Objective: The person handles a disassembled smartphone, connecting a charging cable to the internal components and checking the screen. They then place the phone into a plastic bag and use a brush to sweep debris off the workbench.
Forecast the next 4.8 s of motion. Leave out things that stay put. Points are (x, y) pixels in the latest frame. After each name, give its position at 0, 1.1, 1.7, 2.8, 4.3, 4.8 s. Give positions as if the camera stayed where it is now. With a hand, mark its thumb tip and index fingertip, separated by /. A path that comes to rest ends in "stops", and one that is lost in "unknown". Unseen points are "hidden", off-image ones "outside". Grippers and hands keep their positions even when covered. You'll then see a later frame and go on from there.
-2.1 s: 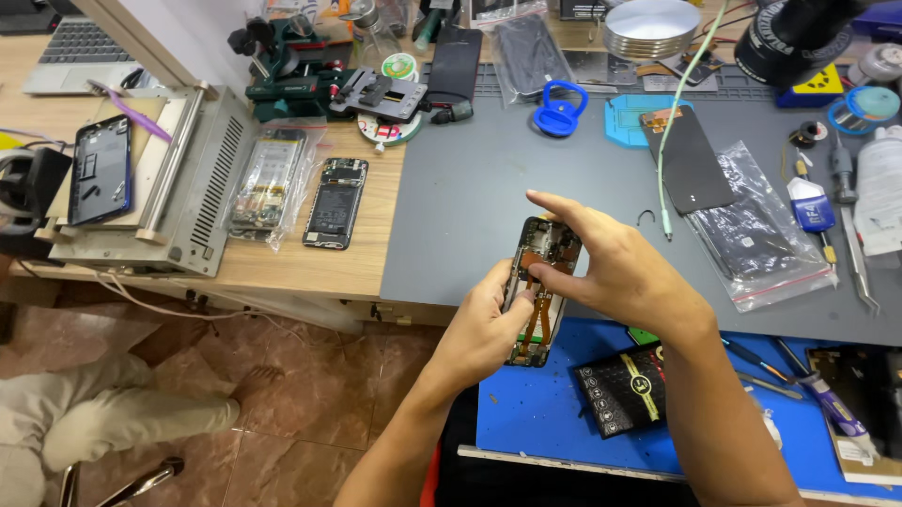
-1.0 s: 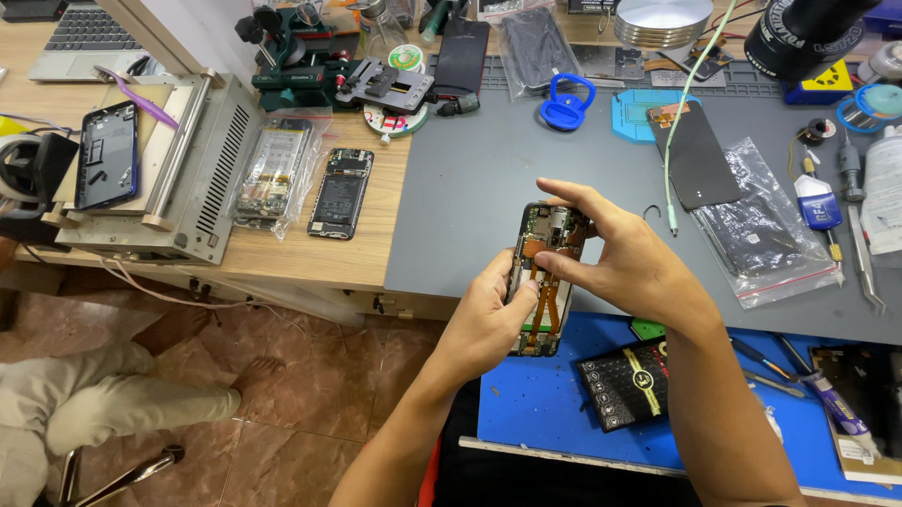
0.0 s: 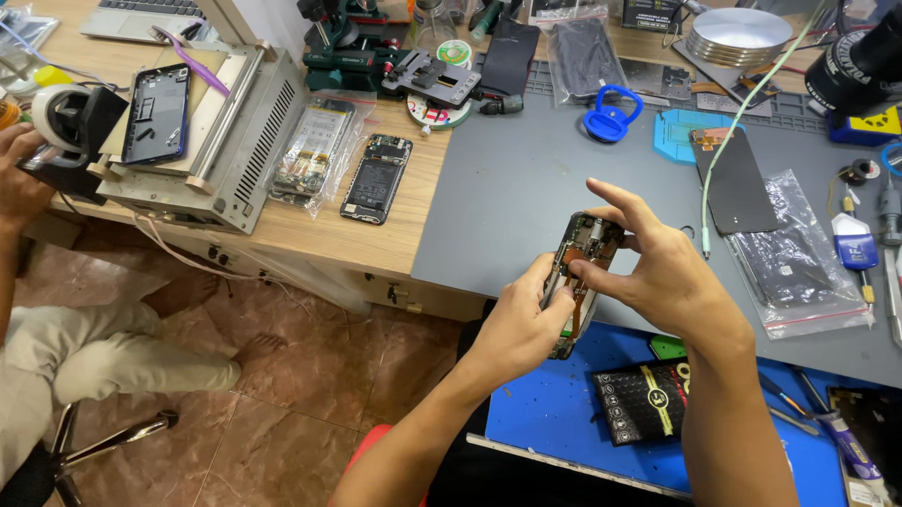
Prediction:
opened smartphone with orange flex cables: (578, 282) (581, 286) (593, 294) (619, 317) (559, 251) (544, 228)
left hand: (562, 289)/(560, 298) (565, 292)/(572, 297) (576, 298)/(594, 298) (601, 318)/(625, 312) (561, 244)/(569, 225) (563, 265)/(537, 202)
right hand: (576, 272)/(587, 183) (583, 274)/(594, 182) (591, 277)/(604, 188) (617, 301)/(636, 209) (641, 239)/(646, 188) (599, 299)/(606, 284)

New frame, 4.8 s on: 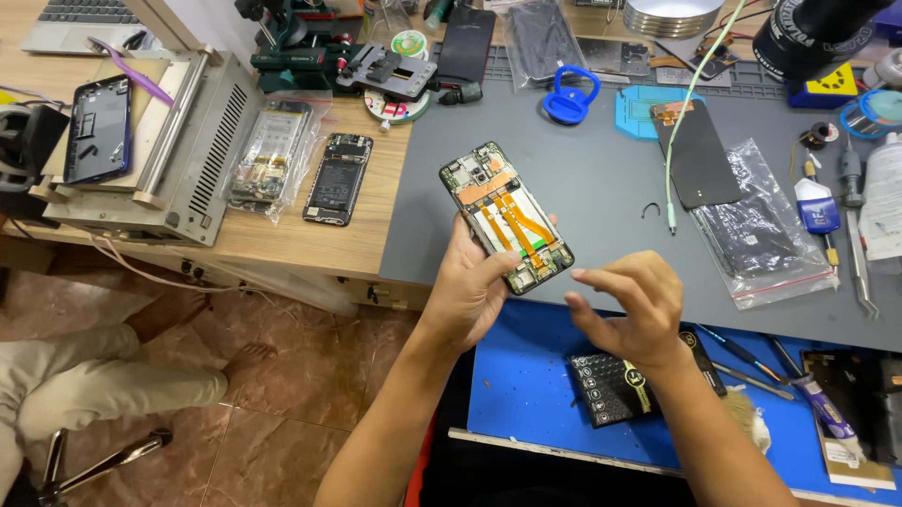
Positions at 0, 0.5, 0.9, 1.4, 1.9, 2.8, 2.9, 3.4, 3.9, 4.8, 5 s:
opened smartphone with orange flex cables: (506, 218) (512, 228) (513, 227) (512, 225) (510, 227) (540, 242) (545, 244) (533, 262) (542, 271) stops
left hand: (526, 255)/(497, 193) (531, 263)/(509, 204) (534, 264)/(501, 201) (527, 265)/(497, 196) (525, 270)/(502, 205) (522, 245)/(532, 208) (538, 249)/(547, 207) (557, 268)/(551, 229) (574, 282)/(581, 237) stops
right hand: (567, 287)/(573, 271) (540, 289)/(543, 273) (541, 283)/(533, 274) (541, 282)/(532, 277) (537, 289)/(530, 284) (591, 245)/(586, 240) (584, 252)/(586, 243) (558, 262)/(554, 249) (578, 259)/(586, 249) (576, 268)/(573, 256) (573, 272)/(569, 254)

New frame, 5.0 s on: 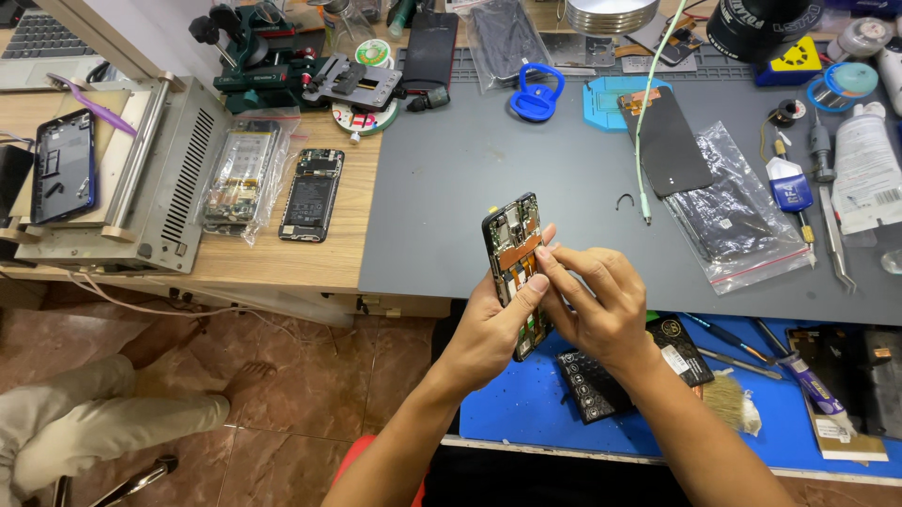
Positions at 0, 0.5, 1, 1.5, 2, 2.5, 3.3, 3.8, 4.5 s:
opened smartphone with orange flex cables: (517, 275) (520, 272) (522, 275) (511, 272) (510, 260) (564, 230) (592, 200) (569, 198) (524, 205)
left hand: (545, 277)/(545, 230) (549, 282)/(547, 230) (551, 283)/(555, 241) (529, 257)/(542, 234) (514, 248)/(513, 206) (492, 220)/(560, 197) (502, 205)/(498, 194) (587, 216)/(561, 188) (528, 217)/(532, 190)
right hand: (544, 270)/(537, 253) (545, 274)/(538, 252) (543, 280)/(539, 267) (546, 266)/(536, 251) (569, 298)/(538, 297) (585, 281)/(589, 246) (632, 219)/(619, 215) (596, 225)/(592, 209) (549, 244)/(549, 218)

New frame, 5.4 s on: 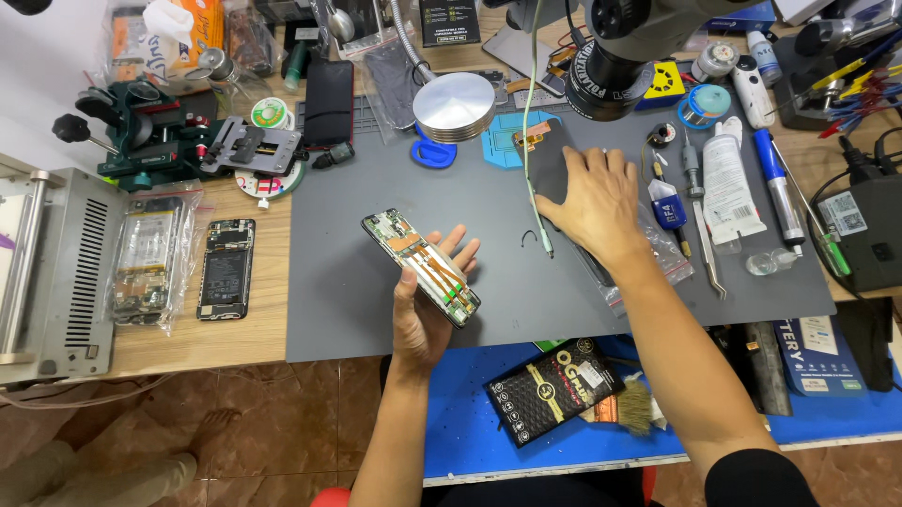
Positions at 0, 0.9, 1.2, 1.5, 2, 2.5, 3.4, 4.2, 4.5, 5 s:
opened smartphone with orange flex cables: (421, 268) (420, 267) (425, 266) (420, 268) (421, 266) (425, 278) (422, 270) (408, 275) (413, 273) (396, 284)
black phone screen panel: (554, 165) (575, 138) stops
clear zip bag with black phone back cover: (637, 268) (637, 268) (595, 222) (599, 230) (626, 246) (613, 262) stops
black phone chassis with dark battery: (225, 269) (225, 269) (225, 269) (225, 269) (225, 269) (225, 269) (225, 269) (240, 258) (241, 256) (170, 260)
left hand: (404, 268)/(437, 234) (403, 266)/(437, 235) (412, 263)/(443, 238) (403, 265)/(440, 236) (402, 264)/(438, 234) (416, 278)/(440, 249) (284, 263)/(263, 241) (278, 275)/(212, 265) (278, 275)/(213, 261) (209, 277)/(154, 264)
right hand: (532, 197)/(570, 154) (570, 163)/(594, 129) (584, 260)/(609, 214) (595, 265)/(625, 213) (622, 275)/(654, 225) (549, 286)/(560, 255) (435, 276)/(426, 253) (418, 283)/(423, 251) (424, 281)/(428, 249) (405, 293)/(412, 261)

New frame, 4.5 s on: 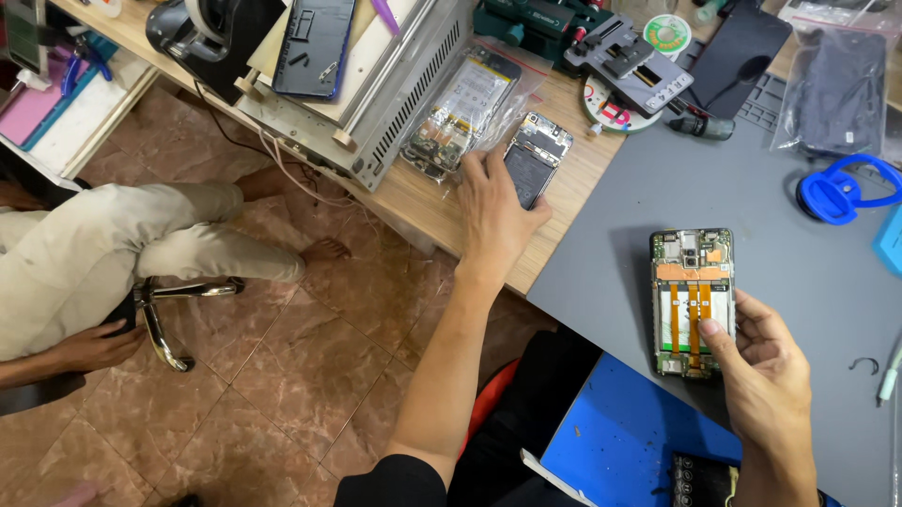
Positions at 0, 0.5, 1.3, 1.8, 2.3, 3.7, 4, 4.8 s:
opened smartphone with orange flex cables: (693, 303) (670, 302) (650, 292) (648, 293) (646, 292) (773, 376) (783, 383) (747, 352)
black phone chassis with dark battery: (530, 165) (512, 140) (316, 15) (319, 25) (321, 24) (389, 54) stops
left hand: (542, 202)/(502, 151) (532, 181)/(477, 128) (346, 33)/(283, 6) (352, 38)/(294, 23) (355, 40)/(282, 2) (866, 423)/(864, 394) (864, 419)/(845, 383) (797, 355)/(778, 318)
right hand: (710, 323)/(727, 290) (686, 323)/(704, 291) (665, 310)/(682, 281) (664, 310)/(681, 279) (663, 310)/(677, 276) (792, 396)/(779, 380) (811, 408)/(801, 390) outside

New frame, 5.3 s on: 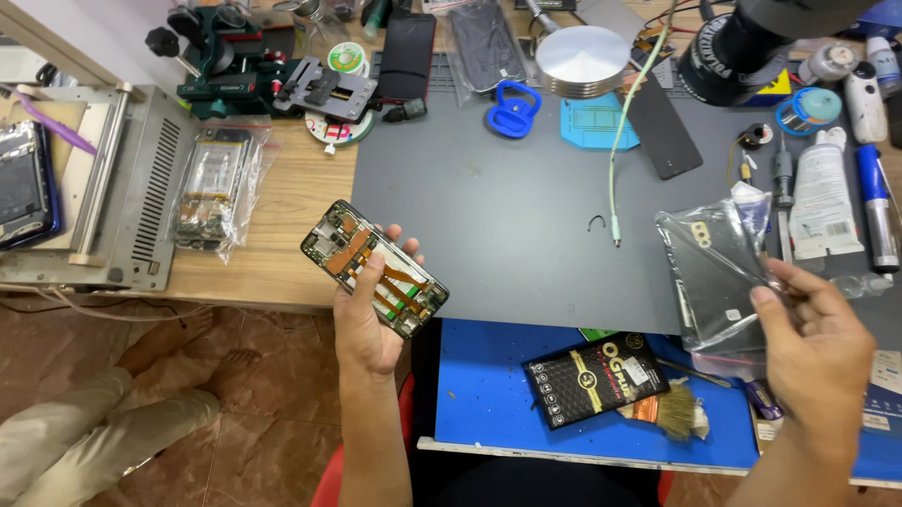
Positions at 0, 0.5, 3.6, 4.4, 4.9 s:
opened smartphone with orange flex cables: (375, 269) (357, 288) (552, 268) (548, 248) (532, 233)
clear zip bag with black phone back cover: (716, 275) (416, 225) (414, 236) stops
left hand: (380, 254)/(378, 230) (361, 278)/(360, 248) (565, 266)/(580, 242) (571, 247)/(565, 235) (546, 230)/(550, 208)
right hand: (756, 289)/(770, 261) (440, 226)/(437, 203) outside (571, 240)/(578, 209) (562, 258)/(577, 231)

